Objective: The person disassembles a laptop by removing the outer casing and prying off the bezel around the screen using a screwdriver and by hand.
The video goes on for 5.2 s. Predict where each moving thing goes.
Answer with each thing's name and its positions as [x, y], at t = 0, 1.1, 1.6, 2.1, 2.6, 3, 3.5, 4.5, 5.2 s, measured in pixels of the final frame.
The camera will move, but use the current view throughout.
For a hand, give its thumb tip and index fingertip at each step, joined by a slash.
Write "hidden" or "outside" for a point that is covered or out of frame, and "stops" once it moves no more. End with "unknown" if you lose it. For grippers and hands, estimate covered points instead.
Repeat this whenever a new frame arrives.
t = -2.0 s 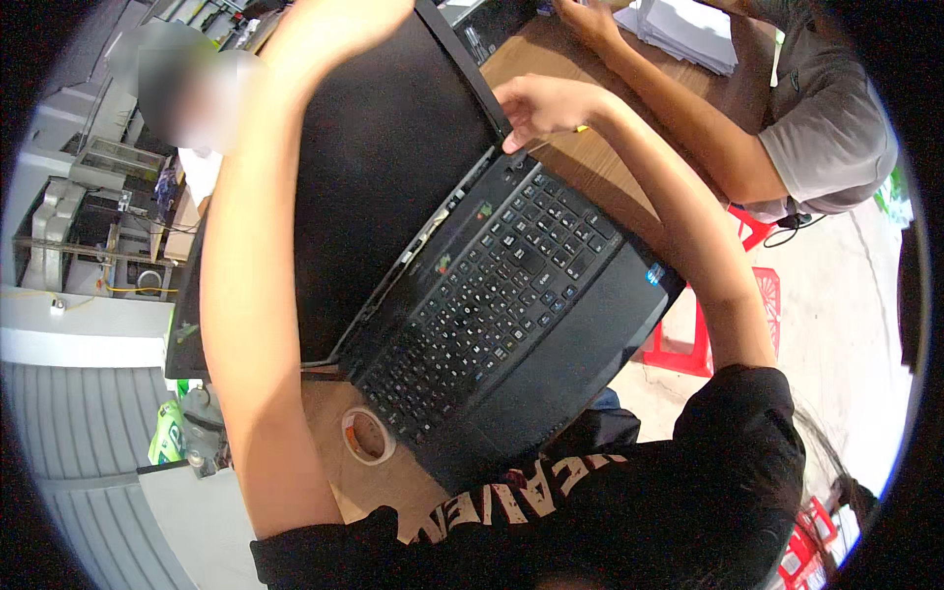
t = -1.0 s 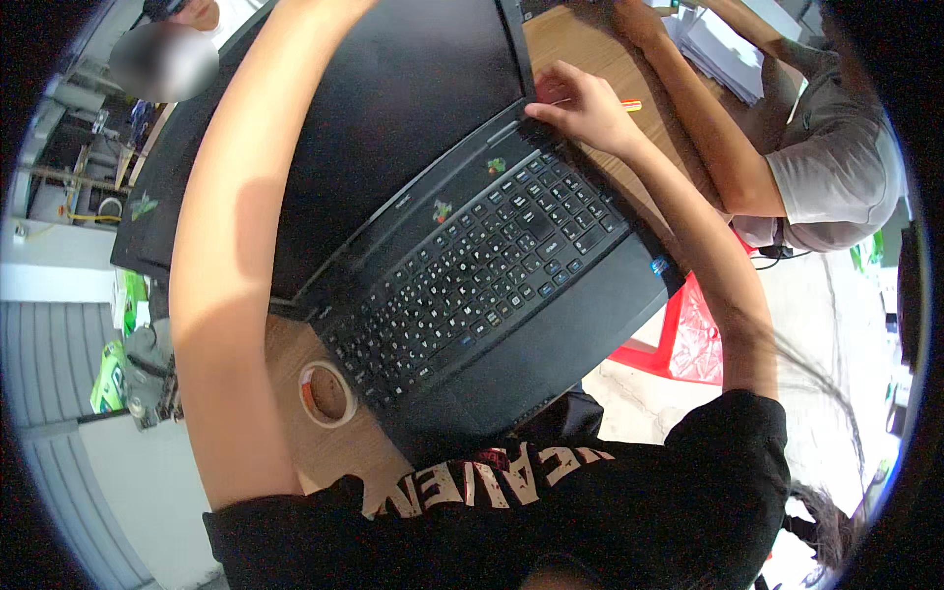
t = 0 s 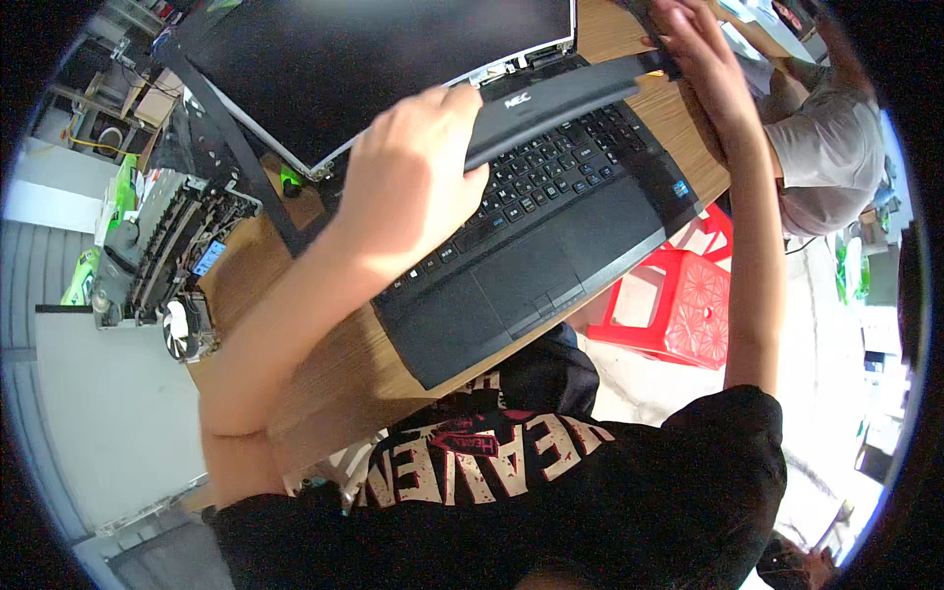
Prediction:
black plastic screen bezel: [428, 66] hidden [202, 23] [333, 7] [401, 13] [398, 19] [391, 27] [429, 24] outside

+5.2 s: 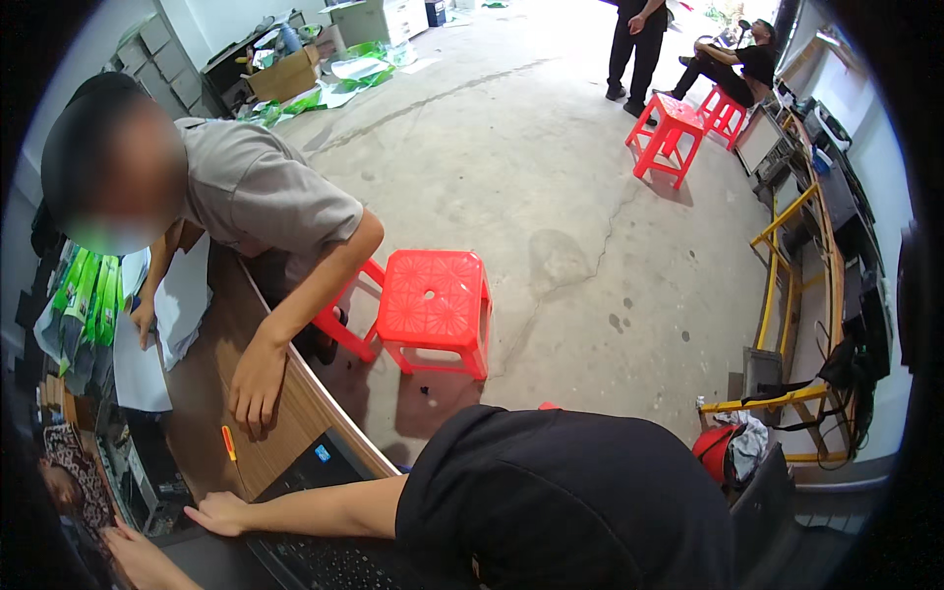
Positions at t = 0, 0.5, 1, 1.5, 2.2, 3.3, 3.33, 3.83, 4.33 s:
black plastic screen bezel: [207, 560] outside outside outside outside outside outside outside outside
left hand: [116, 506]/[111, 524] [262, 531]/[236, 519] [314, 545]/[270, 538] [331, 559]/[291, 560] outside outside outside outside unknown
right hand: [187, 510]/[218, 521] [254, 517]/[229, 509] [255, 502]/[240, 508] [259, 514]/[238, 496] outside outside outside unknown

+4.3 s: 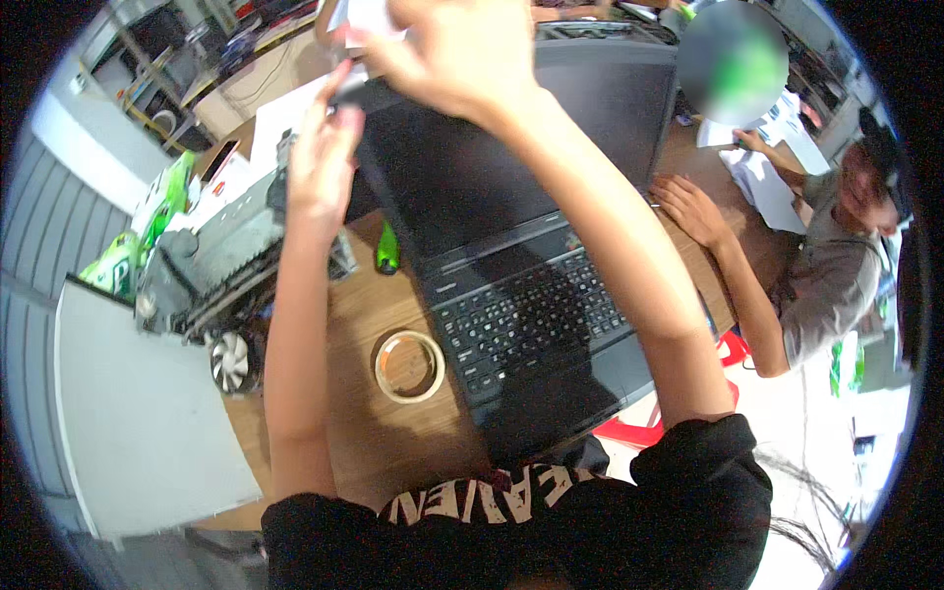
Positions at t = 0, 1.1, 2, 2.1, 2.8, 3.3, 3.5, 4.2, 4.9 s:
black NEC laptop: [531, 251] [531, 251] [531, 251] [531, 251] [549, 231] [561, 262] [572, 263] [674, 250] [695, 266]
black plastic screen bezel: [516, 147] [493, 131] [493, 131] [493, 131] [500, 131] [495, 173] [500, 182] hidden hidden
yellow and red screwdriver: hidden [660, 207] [662, 224] [660, 228] [655, 209] [646, 170] [632, 169] hidden hidden
left hand: [356, 112]/[353, 84] [289, 164]/[344, 148] [348, 217]/[346, 212] [349, 215]/[344, 209] [336, 214]/[363, 198] [423, 298]/[425, 274] [475, 317]/[481, 287] [680, 366]/[628, 285] [718, 369]/[663, 291]
right hand: [362, 31]/[411, 31] [728, 166]/[712, 150] [649, 157]/[654, 162] [643, 154]/[647, 161] [637, 123]/[616, 138] [610, 103]/[601, 116] [605, 105]/[593, 118] [580, 117]/[579, 129] [600, 83]/[599, 83]

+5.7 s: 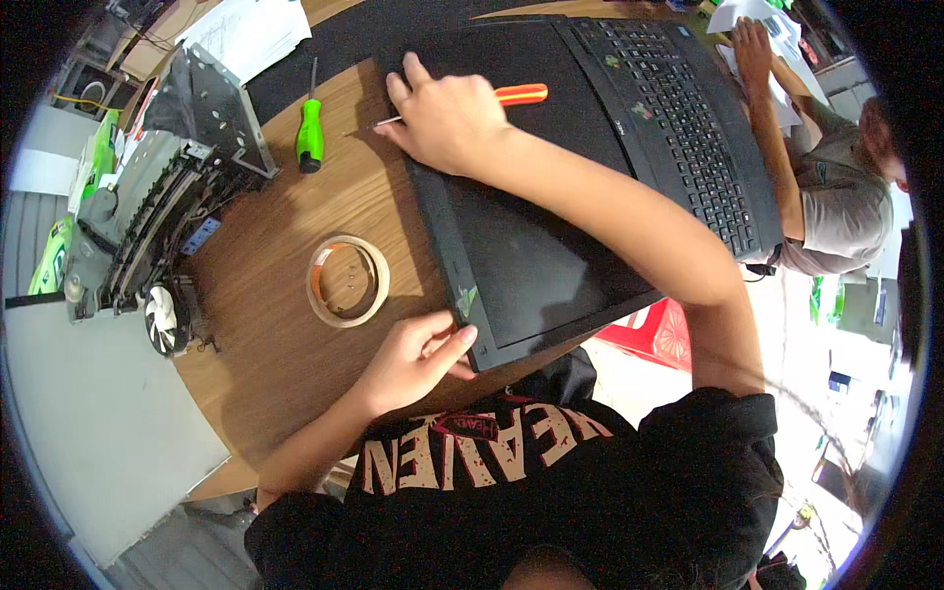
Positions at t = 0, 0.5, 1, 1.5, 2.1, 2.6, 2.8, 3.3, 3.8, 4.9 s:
black plastic screen bezel: [516, 199] [539, 183] [531, 201] stops
yellow and red screwdriver: [494, 97] [638, 111] [706, 168] [598, 210] [655, 243] [622, 250] [640, 277] [658, 323] [641, 312] [635, 326]
small metal screw: hidden hidden hidden hidden [356, 285] [415, 271] [465, 274] [520, 279] [519, 264] [514, 343]
left hand: [475, 339]/[475, 338] [469, 335]/[458, 318] [468, 334]/[449, 337] [478, 345]/[463, 333] [347, 291]/[338, 284] [393, 272]/[419, 273] [451, 264]/[464, 286] [507, 255]/[502, 290] [501, 247]/[513, 274] [432, 319]/[416, 287]
right hand: [383, 129]/[395, 74] [610, 114]/[599, 83] [617, 122]/[604, 89] [661, 177]/[646, 121] [675, 240]/[639, 201] [623, 279]/[587, 244] [693, 338]/[627, 301] [706, 370]/[666, 322] [670, 359]/[633, 314] [638, 339]/[623, 318]

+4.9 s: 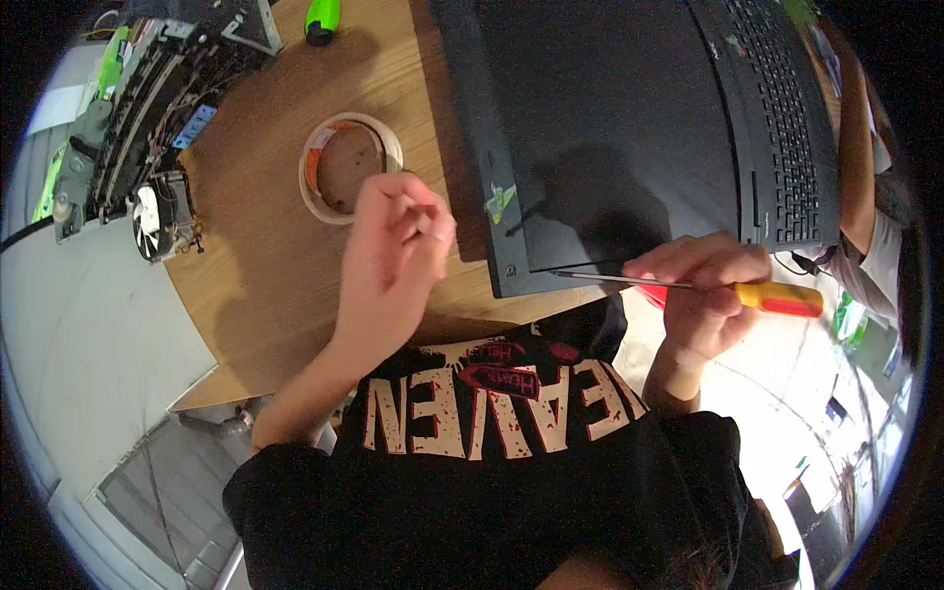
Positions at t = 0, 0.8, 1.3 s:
yellow and red screwdriver: [715, 291] [627, 332] [618, 323]
small metal screw: [555, 273] [503, 282] [499, 279]
left hand: [451, 224]/[435, 180] [500, 271]/[497, 222] [506, 265]/[512, 246]
right hand: [719, 311]/[699, 275] [556, 350]/[594, 295] [521, 335]/[568, 294]

